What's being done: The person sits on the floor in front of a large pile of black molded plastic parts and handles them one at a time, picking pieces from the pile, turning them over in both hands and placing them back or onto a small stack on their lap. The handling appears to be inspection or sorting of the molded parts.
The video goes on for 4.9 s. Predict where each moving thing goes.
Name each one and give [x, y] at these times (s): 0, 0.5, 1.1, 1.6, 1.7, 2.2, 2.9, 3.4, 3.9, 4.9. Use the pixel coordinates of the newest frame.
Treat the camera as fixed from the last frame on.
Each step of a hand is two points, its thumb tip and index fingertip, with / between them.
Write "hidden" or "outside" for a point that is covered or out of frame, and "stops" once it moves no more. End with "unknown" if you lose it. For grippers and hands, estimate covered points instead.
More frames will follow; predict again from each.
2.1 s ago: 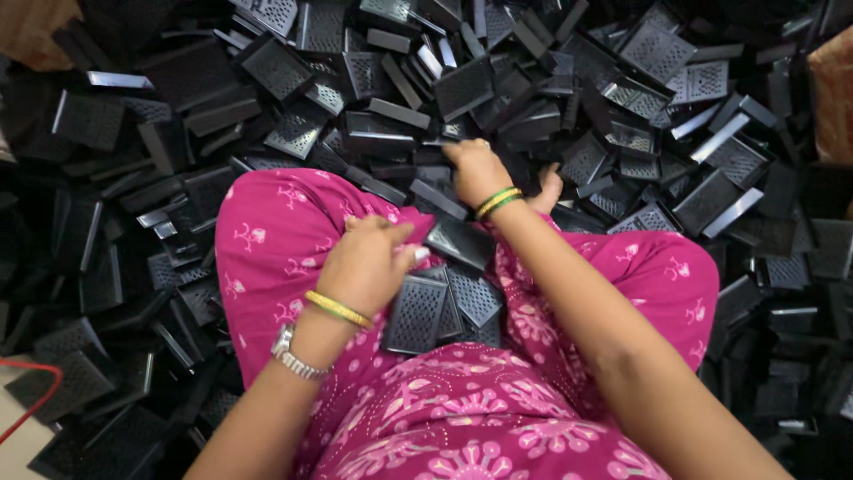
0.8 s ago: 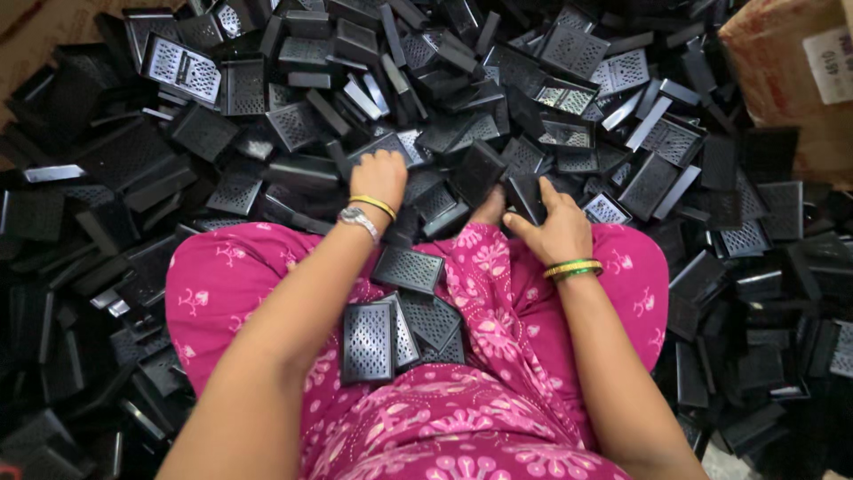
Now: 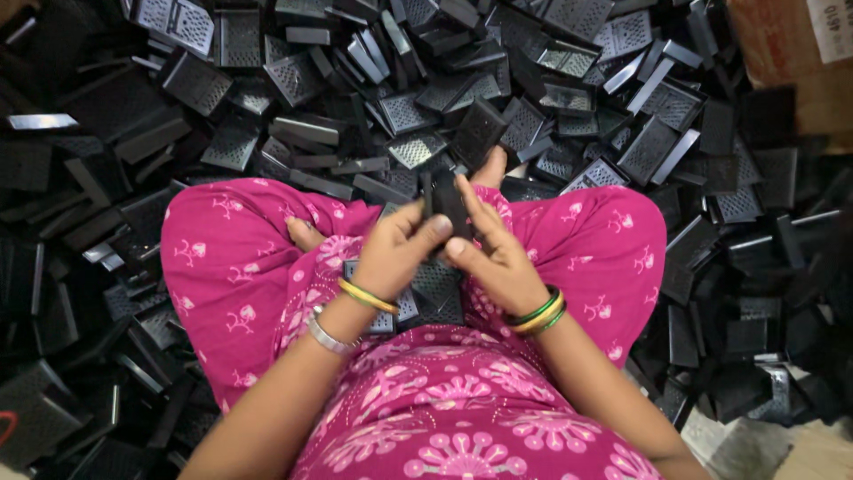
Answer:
black perforated plastic lid: [429, 197] [433, 223] [427, 216] hidden hidden hidden hidden hidden hidden hidden
black plastic case: [450, 203] [464, 215] [443, 216] [424, 226] [415, 238] [418, 326] stops
black perforated plastic case: [371, 301] [371, 301] [371, 301] [371, 301] [371, 301] [398, 276] [404, 291] [389, 304] stops
black perforated plastic case: [404, 226] [404, 226] [404, 226] [404, 226] [404, 226] [404, 226] [417, 245] [419, 308] [458, 289] [458, 289]
left hand: [444, 219]/[457, 200] [441, 235]/[426, 174] [442, 239]/[418, 180] [379, 230]/[383, 192] [371, 240]/[376, 211] [336, 254]/[313, 228] [387, 167]/[376, 164] [359, 210]/[358, 206] [367, 139]/[356, 137] [400, 163]/[400, 147]
right hand: [454, 245]/[461, 183] [475, 239]/[465, 205] [457, 253]/[451, 208] [440, 259]/[429, 213] [436, 265]/[426, 214] [449, 332]/[411, 303] [439, 264]/[408, 230] [458, 324]/[408, 293] [484, 200]/[477, 181] [467, 162]/[463, 136]

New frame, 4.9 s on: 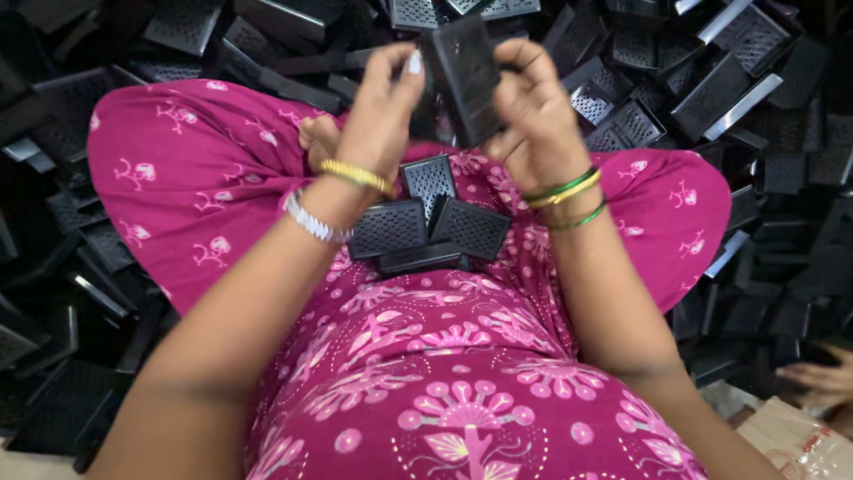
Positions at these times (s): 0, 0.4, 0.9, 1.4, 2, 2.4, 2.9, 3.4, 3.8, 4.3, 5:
black plastic case: [421, 263] [421, 263] [421, 263] [421, 263] [421, 263] [421, 263] [421, 263] [421, 263] [421, 263] [421, 263] [439, 288]
black perforated plastic case: [386, 228] [386, 228] [386, 228] [386, 228] [386, 228] [386, 228] [386, 228] [386, 228] [396, 228] [404, 229] [435, 261]
black perforated plastic case: [471, 228] [471, 228] [471, 228] [471, 228] [471, 228] [471, 228] [471, 228] [471, 228] [471, 228] [471, 228] [494, 148]
black perforated plastic case: [428, 181] [428, 181] [428, 181] [428, 181] [428, 181] [428, 181] [428, 181] [428, 181] [428, 181] [428, 181] [442, 203]
black perforated plastic lid: [429, 100] [447, 167] [430, 166] [427, 165] [424, 163] [427, 163] hidden hidden hidden hidden hidden
black plastic case: [468, 80] [472, 158] [450, 160] [454, 158] [448, 164] [448, 168] [446, 186] [469, 245] [469, 236] [483, 248] [503, 180]
left hand: [421, 79]/[423, 56] [451, 181]/[456, 127] [433, 177]/[423, 109] [430, 181]/[418, 113] [429, 186]/[419, 115] [440, 189]/[429, 113] [448, 191]/[456, 138] [453, 244]/[451, 215] [449, 241]/[451, 205] [396, 251]/[376, 199] [422, 307]/[416, 217]
right hand: [506, 91]/[506, 53] [464, 198]/[457, 138] [469, 204]/[458, 158] [473, 200]/[464, 154] [467, 211]/[458, 161] [467, 220]/[455, 172] [471, 227]/[486, 162] [480, 239]/[481, 202] [478, 239]/[487, 202] [475, 280]/[478, 237] [491, 204]/[509, 160]

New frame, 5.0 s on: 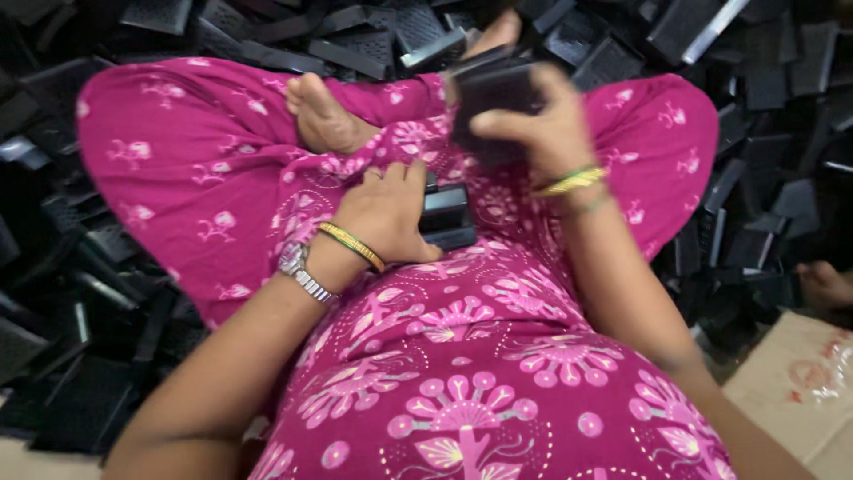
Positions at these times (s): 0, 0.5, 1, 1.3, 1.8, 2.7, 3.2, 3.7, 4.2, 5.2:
black perforated plastic case: [443, 204] [458, 208] [458, 213] [476, 164] hidden hidden hidden hidden hidden hidden
black perforated plastic case: [440, 155] [453, 167] [476, 181] [498, 103] hidden hidden hidden hidden hidden hidden
black perforated plastic lid: hidden hidden hidden hidden hidden hidden hidden outside outside [384, 113]
black plastic case: hidden hidden hidden hidden hidden hidden hidden hidden outside [406, 109]
left hand: [435, 254]/[417, 165] [448, 208]/[452, 179] [447, 226]/[466, 189] [462, 190]/[470, 90] [616, 205]/[615, 159] outside outside outside outside [414, 125]/[380, 76]
right hand: [491, 133]/[501, 90] outside unknown

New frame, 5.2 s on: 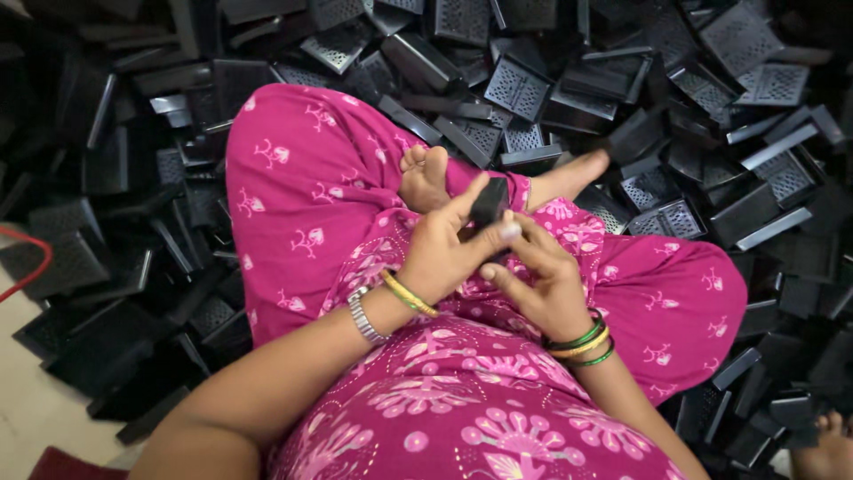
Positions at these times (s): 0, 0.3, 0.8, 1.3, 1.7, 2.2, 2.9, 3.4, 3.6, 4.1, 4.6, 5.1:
black plastic case: [493, 204] [502, 260] [479, 277] stops
black plastic case: hidden hidden hidden hidden hidden hidden hidden hidden hidden [595, 161] [598, 138] [580, 140]
left hand: [503, 228]/[488, 176] [499, 248]/[504, 224] outside/[116, 3] outside [534, 27]/[507, 1] outside [544, 51]/[494, 3] [458, 97]/[462, 64] [347, 32]/[344, 31] [408, 20]/outside [485, 7]/outside [376, 23]/outside
right hand: [493, 270]/[501, 224] [509, 254]/[510, 216] [492, 240]/[495, 209] [489, 178]/[488, 153] [525, 183]/[526, 162] [558, 152]/[558, 141] [537, 141]/[577, 86] [633, 140]/[642, 127] [578, 185]/[608, 149] [627, 176]/[637, 168] [580, 119]/[617, 82] [574, 161]/[600, 118]

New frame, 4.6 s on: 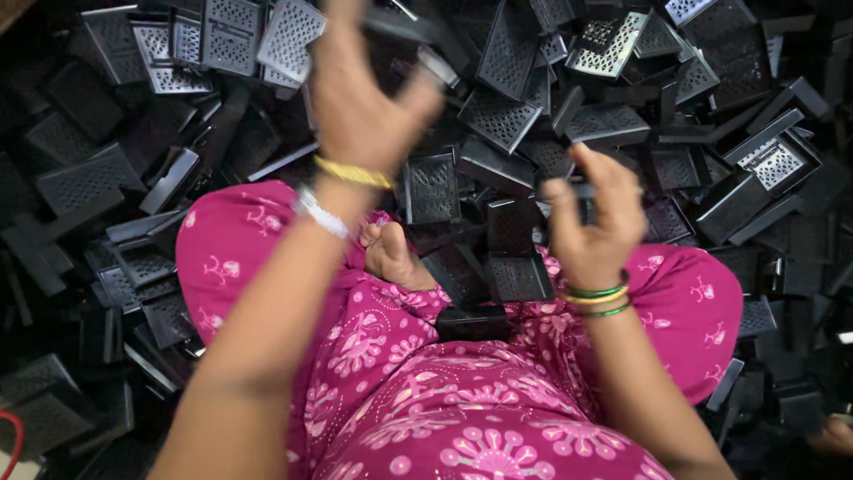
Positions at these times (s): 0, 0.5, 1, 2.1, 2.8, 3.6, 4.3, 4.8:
black perforated plastic lid: hidden hidden [460, 163] [494, 313] hidden hidden hidden hidden
black plastic case: [570, 200] [555, 182] [532, 207] [504, 301] [465, 312] [461, 325] stops
black plastic case: hidden hidden hidden hidden hidden [613, 173] [599, 201] [536, 241]
left hand: [425, 72]/outside [319, 67]/[291, 31] [433, 186]/[420, 141] [510, 340]/[501, 248] [455, 310]/[455, 288] [404, 145]/[391, 148] [436, 93]/[430, 94] [546, 345]/[525, 304]
right hand: [548, 179]/[582, 141] [551, 204]/[571, 159] [555, 229]/[557, 192] [528, 352]/[517, 302] [485, 366]/[484, 318] [586, 209]/[657, 170] [576, 256]/[659, 198] [538, 302]/[570, 246]

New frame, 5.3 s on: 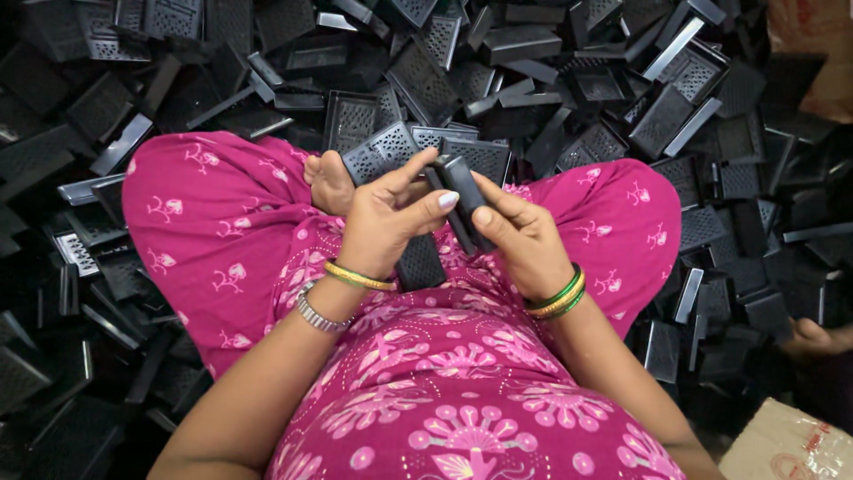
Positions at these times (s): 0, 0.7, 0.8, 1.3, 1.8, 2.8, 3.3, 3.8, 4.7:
black plastic case: [468, 200] [453, 271] stops
black perforated plastic lid: [449, 213] [359, 176] [329, 166] [383, 184] [383, 227] [320, 180] [364, 188] [397, 206] [418, 205]
black plastic tray: hidden hidden hidden hidden hidden [399, 186] [371, 145] [423, 188] [437, 201]
left hand: [443, 199]/[437, 152] [345, 157]/[336, 126] [316, 149]/[305, 119] [379, 180]/[368, 139] [386, 220]/[382, 179] [302, 157]/[319, 134] [334, 159]/[326, 127] [388, 182]/[385, 149] [437, 195]/[409, 153]
right hand: [485, 214]/[469, 176] [413, 192]/[387, 140] [406, 178]/[370, 118] [411, 201]/[397, 164] [409, 275]/[399, 224] [383, 149]/[383, 126] [403, 174]/[401, 151] [429, 222]/[419, 176] [435, 238]/[428, 201]

